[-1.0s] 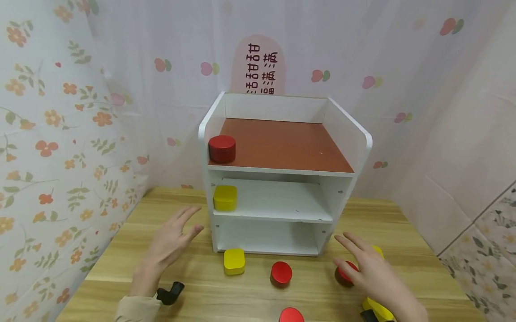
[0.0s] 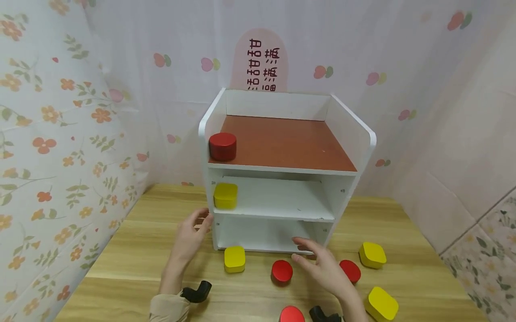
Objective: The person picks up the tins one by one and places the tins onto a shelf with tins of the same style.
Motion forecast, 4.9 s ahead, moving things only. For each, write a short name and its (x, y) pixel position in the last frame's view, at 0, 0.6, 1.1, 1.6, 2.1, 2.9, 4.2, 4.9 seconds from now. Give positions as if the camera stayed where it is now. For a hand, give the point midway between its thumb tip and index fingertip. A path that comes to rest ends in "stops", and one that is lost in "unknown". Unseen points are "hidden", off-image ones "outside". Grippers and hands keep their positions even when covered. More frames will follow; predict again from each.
round red tin: (281, 273) (281, 273) (281, 273) (282, 272) (282, 271) (286, 260) (285, 175) (266, 150)
right hand: (294, 250) (281, 256) (277, 262) (278, 274) (280, 277) (282, 266) (280, 178) (261, 151)

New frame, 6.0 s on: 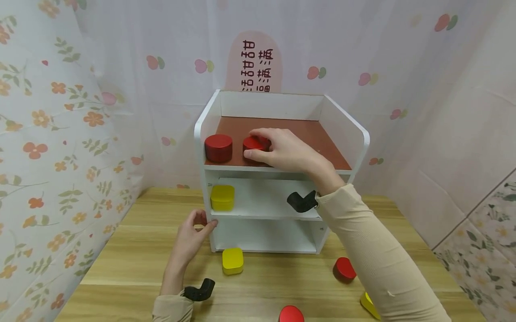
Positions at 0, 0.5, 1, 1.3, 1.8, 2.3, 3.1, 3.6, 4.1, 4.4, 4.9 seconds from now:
right hand: (250, 144) (253, 135) (270, 147) (295, 159) (341, 195) (326, 225) (291, 274) (289, 302) (295, 311) (294, 319) (291, 320)

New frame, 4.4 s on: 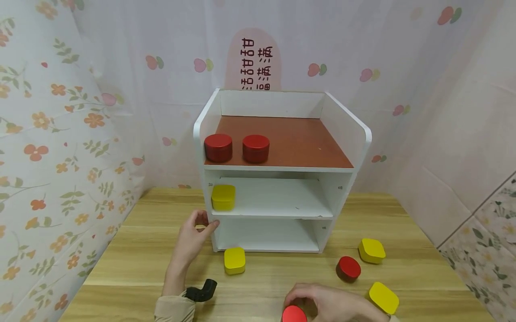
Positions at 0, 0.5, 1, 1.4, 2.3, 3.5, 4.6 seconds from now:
round red tin: (293, 315) (293, 315) (295, 312) (306, 292) (311, 224) (297, 150) (292, 150)
right hand: (296, 319) (293, 320) (296, 316) (307, 297) (311, 229) (297, 149) (293, 146)

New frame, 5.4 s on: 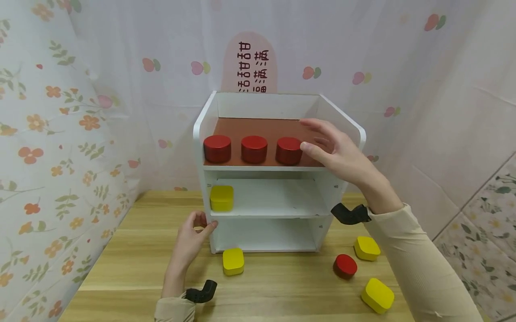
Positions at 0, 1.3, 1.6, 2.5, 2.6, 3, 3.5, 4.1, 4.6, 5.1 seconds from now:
round red tin: (345, 267) (345, 267) (345, 267) (345, 267) (345, 267) (345, 264) (342, 264) (341, 261) (340, 253) (342, 235)
right hand: (303, 136) (362, 217) (357, 231) (345, 248) (343, 249) (340, 254) (337, 265) (337, 260) (335, 251) (336, 235)

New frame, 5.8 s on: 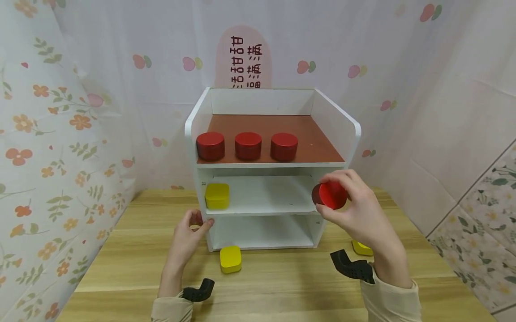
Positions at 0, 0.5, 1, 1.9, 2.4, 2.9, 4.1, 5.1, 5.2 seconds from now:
round red tin: (330, 195) (329, 161) (321, 149) stops
right hand: (324, 196) (323, 160) (316, 145) (314, 137) (317, 146) (311, 174) (259, 234) (228, 251) (229, 253)

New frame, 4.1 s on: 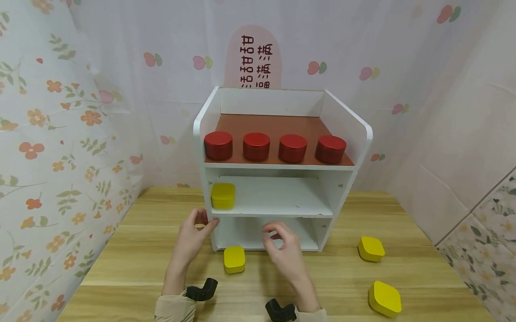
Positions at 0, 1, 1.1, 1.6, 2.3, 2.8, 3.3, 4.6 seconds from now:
square yellow tin: (235, 259) (235, 259) (235, 259) (233, 260) (235, 258) (240, 250) (252, 239) (255, 196)
right hand: (265, 236) (233, 251) (234, 253) (234, 261) (236, 262) (240, 253) (251, 239) (256, 195)

